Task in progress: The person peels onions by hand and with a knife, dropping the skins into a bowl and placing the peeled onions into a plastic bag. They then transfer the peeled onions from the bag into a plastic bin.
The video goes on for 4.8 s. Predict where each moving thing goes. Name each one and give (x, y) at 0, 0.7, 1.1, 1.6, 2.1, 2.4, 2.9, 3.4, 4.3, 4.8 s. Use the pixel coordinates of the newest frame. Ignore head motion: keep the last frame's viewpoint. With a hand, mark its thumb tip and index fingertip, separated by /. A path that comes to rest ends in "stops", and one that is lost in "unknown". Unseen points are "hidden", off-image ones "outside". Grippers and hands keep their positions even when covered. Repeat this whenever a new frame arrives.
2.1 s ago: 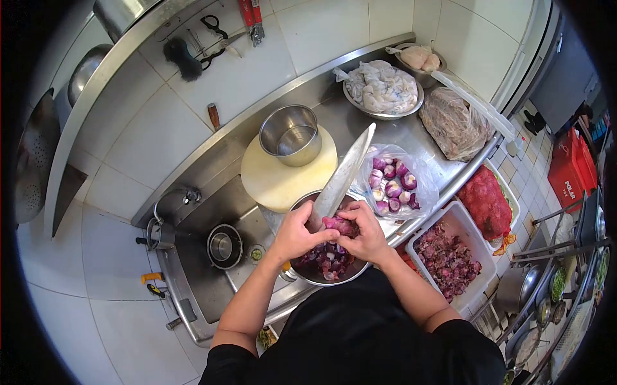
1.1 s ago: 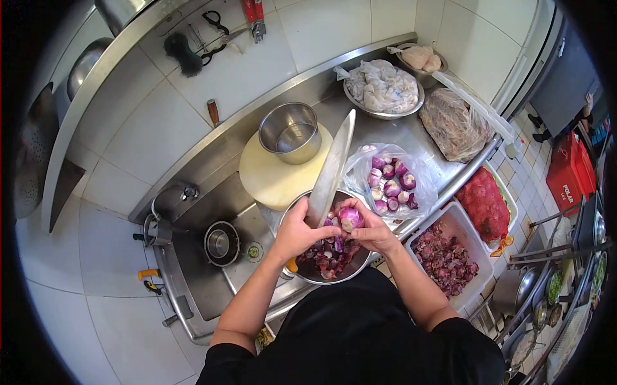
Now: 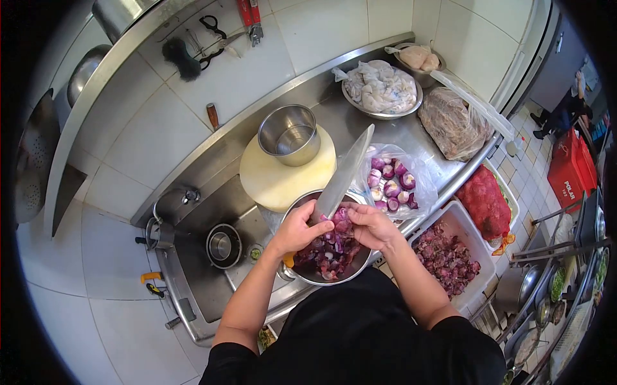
large knife with yellow handle: (334, 192) (332, 193) (337, 201) (341, 217) (327, 206) (319, 188) (335, 193) (316, 194) (344, 202) (319, 194)
small red onion: (344, 218) (332, 225) (334, 228) (340, 220) (354, 200) (341, 217) (338, 222) (344, 207) (336, 229) (349, 202)
left hand: (336, 226)/(330, 211) (330, 245)/(309, 212) (329, 240)/(308, 219) (333, 246)/(315, 233) (333, 246)/(316, 228) (329, 233)/(305, 213) (335, 229)/(318, 211) (327, 241)/(301, 221) (333, 235)/(313, 220) (324, 235)/(301, 225)
right hand: (353, 209)/(337, 203) (336, 217)/(325, 213) (334, 218)/(325, 214) (342, 206)/(335, 203) (357, 190)/(348, 185) (355, 211)/(333, 202) (345, 216)/(326, 210) (352, 197)/(341, 198) (335, 216)/(326, 208) (359, 193)/(347, 194)

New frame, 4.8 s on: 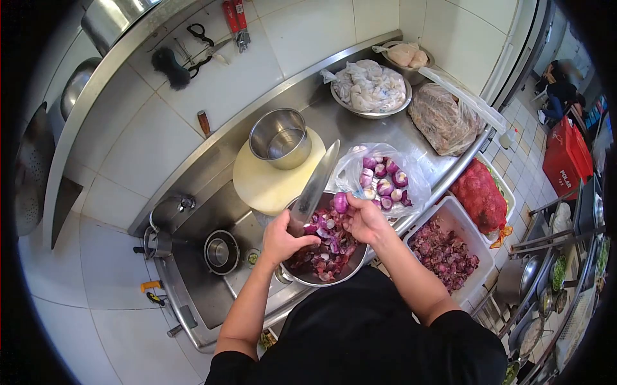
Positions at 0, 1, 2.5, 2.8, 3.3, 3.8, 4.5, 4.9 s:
large knife with yellow handle: (310, 196) (301, 203) (304, 228) (302, 225) (302, 212) (304, 206) (304, 204) (304, 197)
dark red onion: hidden hidden (460, 244) (475, 229) (322, 240) (313, 236) stops
left hand: (318, 236)/(294, 228) (300, 221)/(296, 226) (303, 245)/(301, 246) (303, 242)/(296, 245) (309, 256)/(297, 224) (314, 253)/(288, 233) (312, 235)/(303, 236) (314, 223)/(305, 218)
right hand: (350, 193)/(339, 195) (380, 190)/(385, 177) (456, 236)/(455, 242) (467, 226)/(479, 222) (309, 256)/(314, 226) (309, 250)/(309, 223) (309, 257)/(305, 222) (313, 243)/(310, 222)

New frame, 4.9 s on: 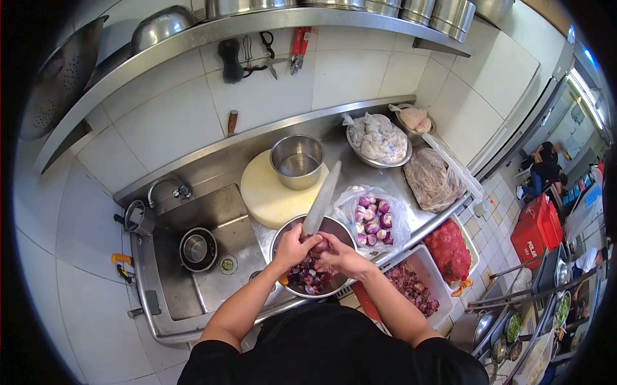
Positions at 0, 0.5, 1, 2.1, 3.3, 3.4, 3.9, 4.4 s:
large knife with yellow handle: (316, 214) (329, 218) (319, 221) (334, 207) (311, 203) (323, 211) (314, 211) (312, 208)
dark red onion: (320, 244) (333, 236) (346, 227) (330, 234) (325, 223) (334, 224) (335, 229) (336, 235)
left hand: (321, 237)/(311, 233) (331, 244)/(313, 241) (319, 246)/(304, 241) (337, 244)/(310, 217) (317, 219)/(307, 230) (328, 232)/(314, 239) (324, 244)/(300, 228) (317, 231)/(297, 223)
right hand: (321, 252)/(317, 235) (326, 231)/(321, 229) (356, 221)/(346, 220) (330, 223)/(321, 229) (329, 222)/(322, 219) (332, 219)/(329, 216) (346, 226)/(335, 218) (346, 238)/(336, 223)

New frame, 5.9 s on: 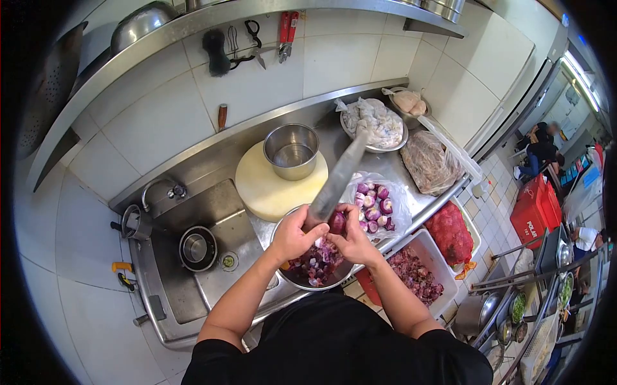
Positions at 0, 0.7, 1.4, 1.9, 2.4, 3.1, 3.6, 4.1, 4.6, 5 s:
large knife with yellow handle: (325, 200) (323, 198) (306, 197) (315, 200) (321, 189) (297, 195) (298, 200) (303, 200) (321, 203) (320, 200)
left hand: (330, 232)/(316, 219) (324, 226)/(320, 215) (311, 220)/(296, 219) (318, 221)/(304, 222) (332, 222)/(304, 217) (314, 223)/(286, 214) (307, 225)/(285, 220) (311, 224)/(292, 219) (335, 235)/(321, 217) (334, 226)/(319, 216)
right hand: (331, 235)/(338, 208) (326, 242)/(335, 211) (359, 206)/(344, 208) (355, 210)/(341, 210) (348, 213)/(342, 207) (354, 223)/(341, 213) (359, 221)/(345, 211) (357, 223)/(343, 213) (329, 236)/(328, 216) (332, 231)/(339, 209)

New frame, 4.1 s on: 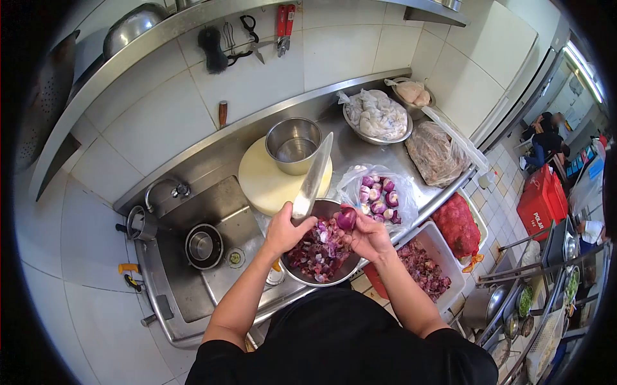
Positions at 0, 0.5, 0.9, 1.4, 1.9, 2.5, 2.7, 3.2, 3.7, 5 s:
large knife with yellow handle: (307, 195) (325, 198) (323, 196) (321, 192) (310, 190) (328, 196) (332, 199) (328, 190) (332, 201) (331, 194)
left hand: (315, 219)/(295, 215) (340, 231)/(325, 213) (337, 222)/(323, 212) (326, 226)/(324, 209) (325, 225)/(313, 207) (332, 226)/(311, 215) (329, 227)/(316, 215) (332, 227)/(315, 210) (328, 229)/(322, 221) (337, 231)/(325, 212)
right hand: (362, 218)/(347, 208) (333, 232)/(332, 211) (336, 226)/(343, 204) (338, 230)/(341, 202) (346, 221)/(351, 196) (343, 229)/(339, 207) (346, 229)/(341, 205) (343, 227)/(337, 203) (344, 225)/(343, 200) (331, 231)/(345, 204)

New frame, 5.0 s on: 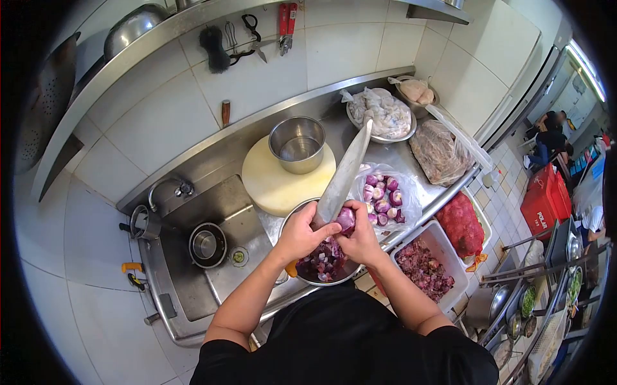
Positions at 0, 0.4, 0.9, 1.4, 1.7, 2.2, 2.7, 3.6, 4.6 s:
large knife with yellow handle: (335, 193) (325, 190) (333, 198) (337, 202) (345, 215) (328, 192) (345, 206) (352, 200) (321, 197)
dark red onion: (345, 219) (346, 217) (338, 229) (335, 235) (337, 240) (343, 225) (341, 236) (354, 226) (377, 220)
left hand: (340, 230)/(329, 211) (332, 227)/(327, 211) (334, 236)/(320, 214) (328, 244)/(315, 216) (329, 251)/(319, 225) (325, 228)/(317, 208) (336, 240)/(327, 217) (348, 238)/(338, 212) (314, 213)/(302, 220)
right hand: (334, 230)/(348, 203) (344, 229)/(354, 202) (341, 236)/(346, 214) (340, 243)/(340, 215) (339, 247)/(332, 216) (346, 237)/(349, 210) (345, 243)/(340, 207) (345, 235)/(354, 206) (362, 234)/(371, 207)

